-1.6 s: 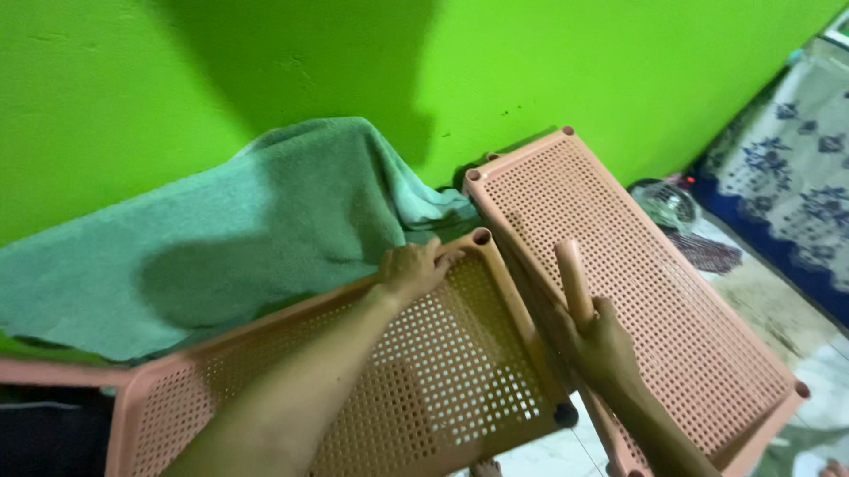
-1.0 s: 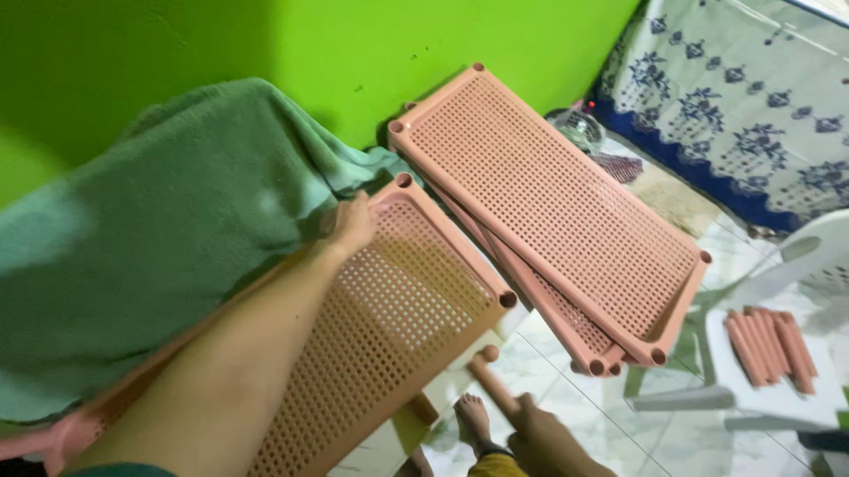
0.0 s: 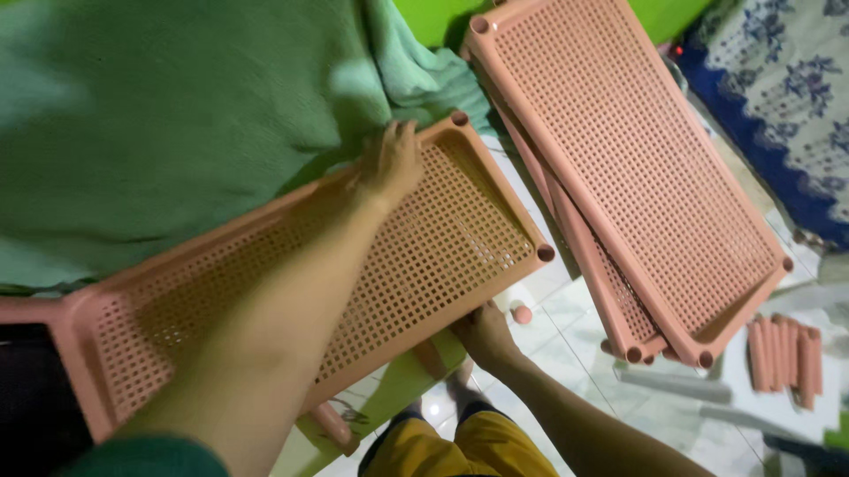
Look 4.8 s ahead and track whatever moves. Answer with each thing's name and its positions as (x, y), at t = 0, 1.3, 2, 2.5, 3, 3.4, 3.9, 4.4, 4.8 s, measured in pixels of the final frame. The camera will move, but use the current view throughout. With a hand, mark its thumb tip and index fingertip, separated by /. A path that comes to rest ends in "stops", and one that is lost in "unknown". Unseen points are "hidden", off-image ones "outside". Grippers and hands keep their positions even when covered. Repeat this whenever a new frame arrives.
pink perforated shelf tray with short legs: (312, 278) (311, 256) (230, 314) (95, 389) outside outside outside outside outside
pink plastic tube: (26, 311) (34, 226) outside outside outside outside outside outside hidden
left hand: (417, 139)/(414, 124) (90, 262)/(93, 252) outside outside outside outside outside outside outside
right hand: (453, 317)/(453, 302) (283, 340)/(290, 318) (186, 378)/(215, 333) outside outside unknown

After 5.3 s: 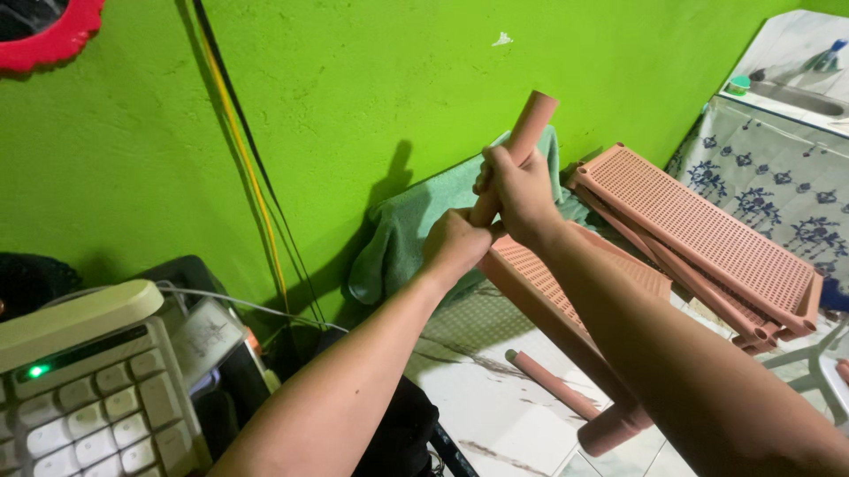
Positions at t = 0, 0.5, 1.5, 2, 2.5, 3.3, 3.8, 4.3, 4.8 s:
pink plastic tube: (513, 159) (526, 160) (525, 169) (517, 157) (501, 155) (497, 161) (496, 160) (500, 167) (498, 158)
left hand: (506, 226)/(492, 236) (499, 223)/(492, 225) (503, 221)/(491, 227) (493, 219)/(487, 217) (488, 218)/(481, 218) (482, 221)/(476, 223) (478, 218)/(479, 213) (483, 216)/(473, 225) (487, 212)/(473, 221)
right hand: (490, 152)/(494, 156) (508, 158)/(518, 153) (509, 138)/(513, 150) (500, 141)/(514, 155) (499, 153)/(517, 151) (482, 160)/(500, 159) (484, 162)/(485, 157) (486, 175)/(487, 159) (471, 166)/(500, 155)

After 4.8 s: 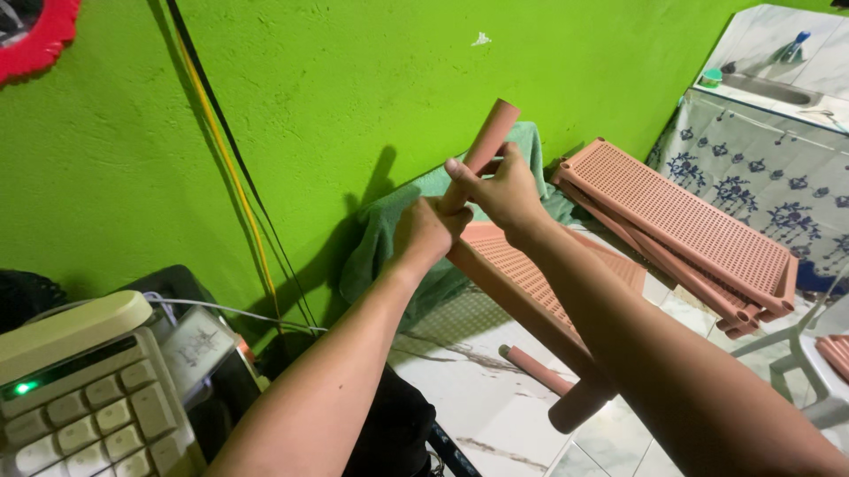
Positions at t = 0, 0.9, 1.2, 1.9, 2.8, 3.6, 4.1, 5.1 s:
pink perforated shelf tray with short legs: (547, 289) (536, 282) (536, 280) (531, 288) (502, 302) (499, 313) (487, 330) (487, 330)
pink plastic tube: (479, 156) (476, 161) (477, 159) (648, 297) (545, 388) (557, 372) (624, 359) (649, 314)
pink plastic tube: (537, 371) (537, 371) (537, 371) (537, 371) (537, 371) (537, 371) (537, 371) (664, 307)
left hand: (471, 210)/(458, 220) (463, 220)/(451, 225) (469, 220)/(454, 222) (445, 232)/(437, 230) (400, 284)/(399, 274) (401, 307)/(393, 288) (566, 413)/(548, 387) (589, 363)/(558, 345)
right hand: (453, 165)/(481, 154) (472, 158)/(466, 154) (465, 161)/(473, 146) (627, 270)/(625, 285) (532, 424)/(537, 392) (552, 400)/(546, 368) (627, 385)/(612, 355) (662, 339)/(643, 317)

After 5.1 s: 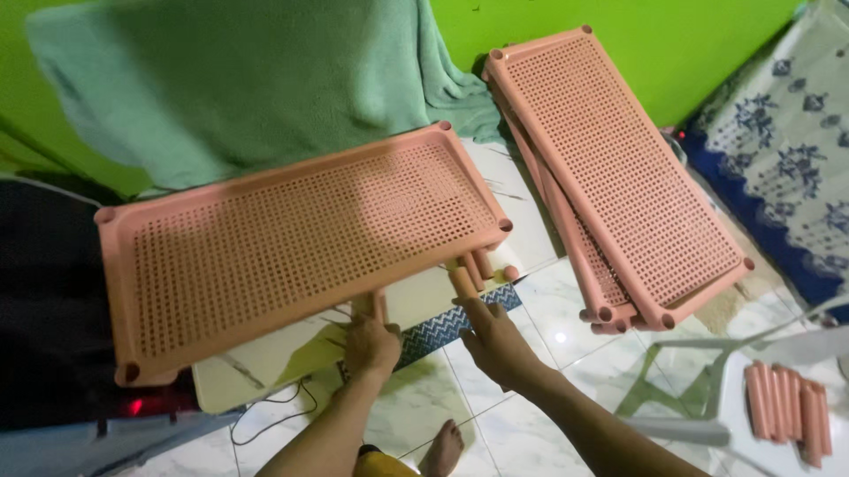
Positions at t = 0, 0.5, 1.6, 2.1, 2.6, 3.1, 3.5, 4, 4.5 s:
pink plastic tube: (470, 299) (510, 299) (457, 199) (458, 203) (450, 205) (453, 207) (427, 182) (425, 219) (418, 219)
pink plastic tube: (379, 309) (443, 296) (440, 184) (439, 193) (432, 196) (435, 195) (403, 164) (405, 197) (393, 197)
pink plastic tube: (471, 269) (471, 269) (471, 269) (465, 259) (482, 295) (504, 282) (442, 178) (451, 194) (437, 200)
left hand: (393, 324)/(374, 291) (459, 332)/(456, 328) (461, 213)/(466, 213) (462, 216)/(459, 214) (452, 213)/(450, 216) (455, 212)/(457, 214) (432, 183)/(440, 182) (430, 221)/(435, 216) (434, 218)/(427, 211)
right hand: (465, 335)/(460, 300) (501, 292)/(503, 250) (466, 288)/(501, 261) (464, 264)/(476, 254) (495, 329)/(499, 329) (512, 337)/(519, 322) (445, 229)/(447, 232) (439, 247)/(448, 257) (463, 253)/(478, 259)

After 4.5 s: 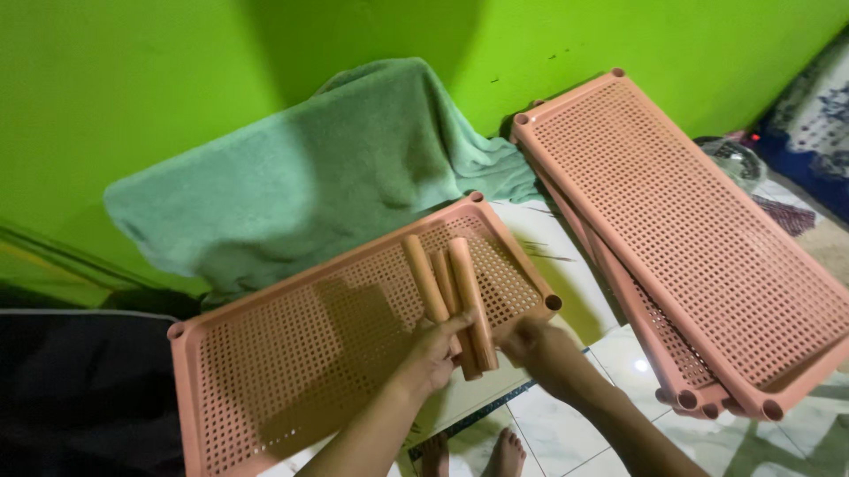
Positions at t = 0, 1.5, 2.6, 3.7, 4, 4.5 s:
pink plastic tube: hidden (544, 378) outside outside outside outside
pink plastic tube: (456, 315) (440, 319) outside outside outside outside
pink plastic tube: (430, 291) (419, 290) outside outside outside outside
pink plastic tube: (472, 303) (458, 312) outside outside outside outside
left hand: (473, 315)/(466, 303) (453, 316)/(456, 312) outside outside outside outside
right hand: (509, 342)/(527, 346) (538, 410)/(551, 424) outside outside outside outside

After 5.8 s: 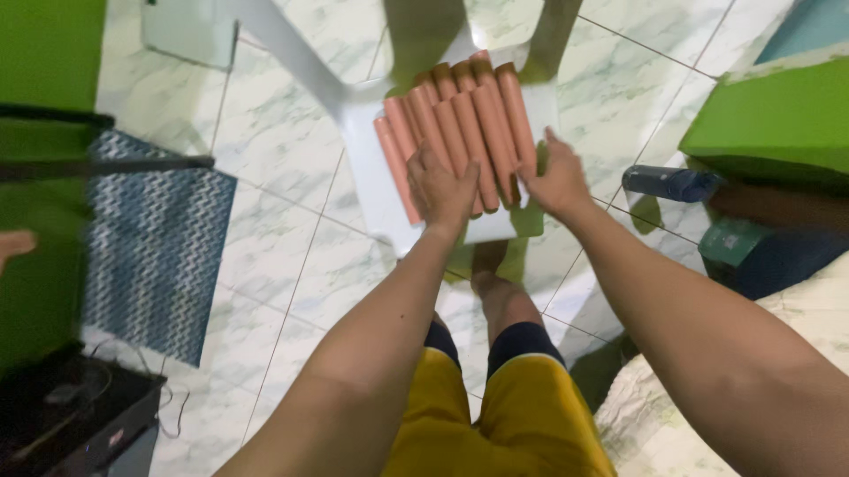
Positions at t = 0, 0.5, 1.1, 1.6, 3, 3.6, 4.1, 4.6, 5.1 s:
left hand: (478, 160)/(423, 135) (280, 204)/(281, 180) outside outside outside outside outside outside outside
right hand: (519, 166)/(546, 133) (343, 181)/(357, 111) outside outside outside outside outside outside outside

